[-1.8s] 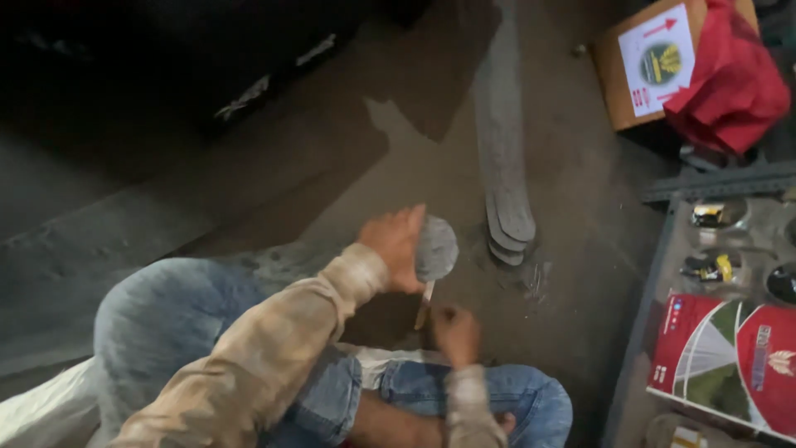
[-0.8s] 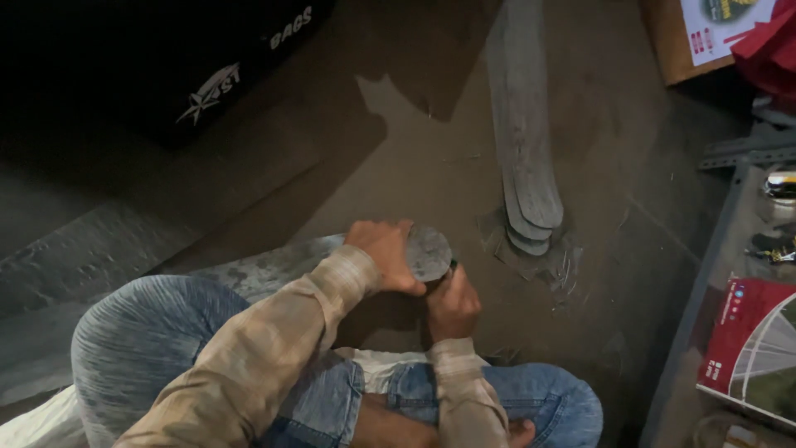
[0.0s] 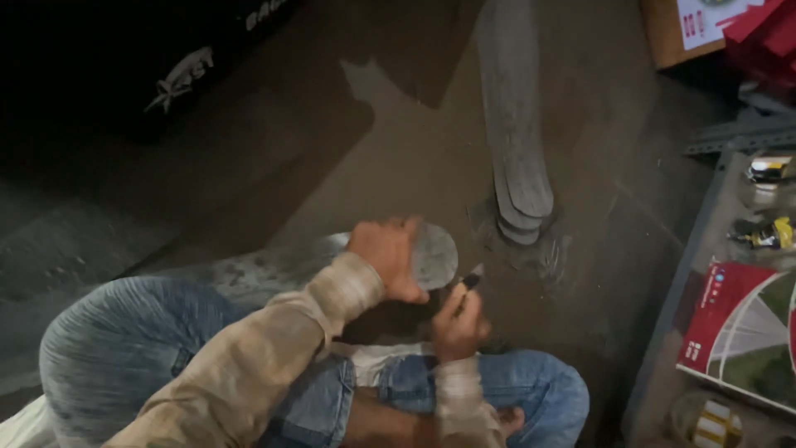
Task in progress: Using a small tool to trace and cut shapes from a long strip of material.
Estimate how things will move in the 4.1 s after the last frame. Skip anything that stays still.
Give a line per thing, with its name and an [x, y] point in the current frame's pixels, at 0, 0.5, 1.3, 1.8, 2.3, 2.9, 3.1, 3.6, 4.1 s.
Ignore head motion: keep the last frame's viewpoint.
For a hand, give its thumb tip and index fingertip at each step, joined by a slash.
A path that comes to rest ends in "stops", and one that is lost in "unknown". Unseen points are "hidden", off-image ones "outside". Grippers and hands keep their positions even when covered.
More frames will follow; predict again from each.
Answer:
long grey strip with rounded end: [255, 273] [270, 279] [268, 284] [267, 279] [264, 280] [264, 278] [272, 278] [268, 285] [262, 283]
yellow utility knife: [466, 286] [449, 287] [463, 274] [490, 254] [464, 285] [469, 290] [481, 287] [516, 281] [489, 325]
left hand: [421, 302]/[412, 228] [433, 290]/[400, 228] [435, 281]/[400, 224] [419, 302]/[412, 233] [422, 298]/[420, 216] [425, 301]/[419, 227] [432, 320]/[432, 246] [433, 334]/[441, 245] [433, 338]/[435, 248]
right hand: [457, 288]/[458, 295] [438, 284]/[444, 292] [456, 268]/[452, 276] [492, 249]/[487, 253] [453, 287]/[454, 296] [451, 293]/[455, 303] [476, 273]/[476, 283] [508, 281]/[496, 277] [475, 317]/[479, 305]

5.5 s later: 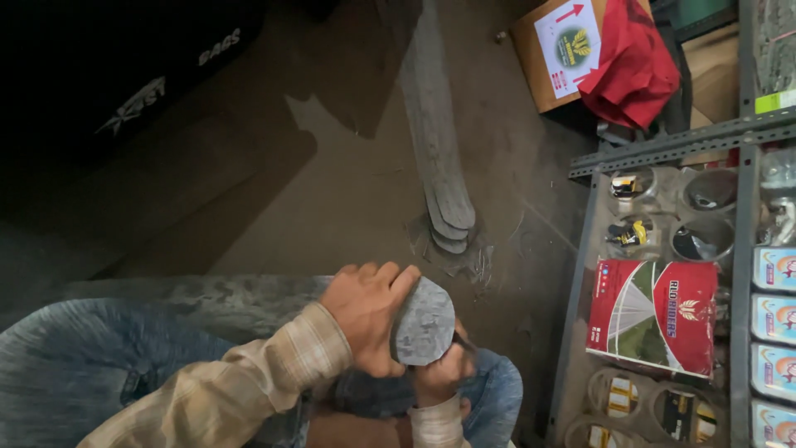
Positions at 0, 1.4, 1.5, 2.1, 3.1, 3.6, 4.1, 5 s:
long grey strip with rounded end: [224, 302] [221, 310] [221, 313] [215, 314] [153, 313] [377, 325] [451, 271] [480, 130]
yellow utility knife: [460, 340] hidden hidden hidden hidden hidden [444, 345] [444, 345]
long grey strip with square end: [19, 264] [19, 264] [19, 264] [19, 264] [19, 264] [19, 264] outside outside
left hand: [393, 365]/[412, 273] [388, 327]/[388, 317] [391, 328]/[387, 320] [387, 327]/[392, 315] [402, 327]/[417, 288] [362, 314]/[387, 288] [444, 184]/[490, 157] [64, 252]/[31, 191]
right hand: [410, 327]/[438, 326] [446, 346]/[454, 337] [434, 343]/[441, 327] [480, 326]/[491, 303] [446, 309]/[432, 288] unknown

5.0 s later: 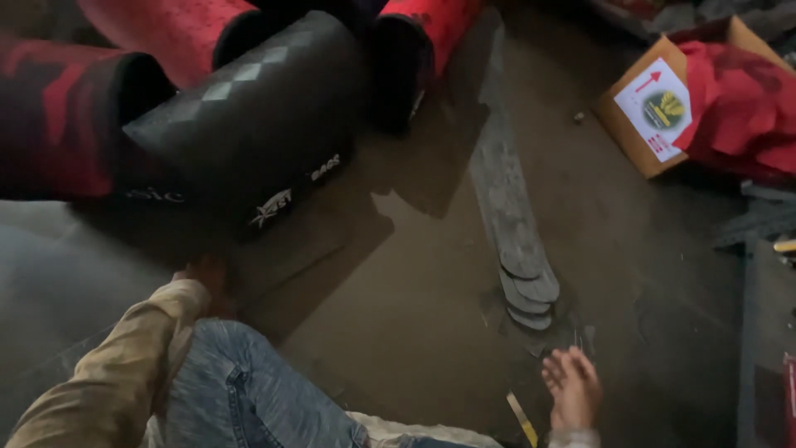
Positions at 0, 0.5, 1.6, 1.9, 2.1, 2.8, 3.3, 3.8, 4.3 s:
long grey strip with square end: [112, 326] [246, 243] [328, 316] [317, 304] [319, 298] [331, 311] [364, 320] [371, 321] [385, 336]
small clear plastic template: hidden hidden hidden hidden hidden hidden [576, 361] [574, 344] [592, 363]
left hand: [229, 296]/[223, 256] [241, 248]/[238, 242] [347, 303]/[339, 289] [341, 304]/[341, 280] [368, 338]/[392, 296] [370, 339]/[388, 288] [380, 336]/[383, 280] [379, 351]/[385, 291] [387, 363]/[392, 305]
right hand: [566, 357]/[570, 349] [549, 375]/[553, 367] [489, 354]/[492, 324] [484, 354]/[486, 338] [449, 356]/[454, 348] [397, 382]/[429, 354] [531, 377]/[533, 379] [543, 353]/[563, 358] [559, 353]/[561, 366]

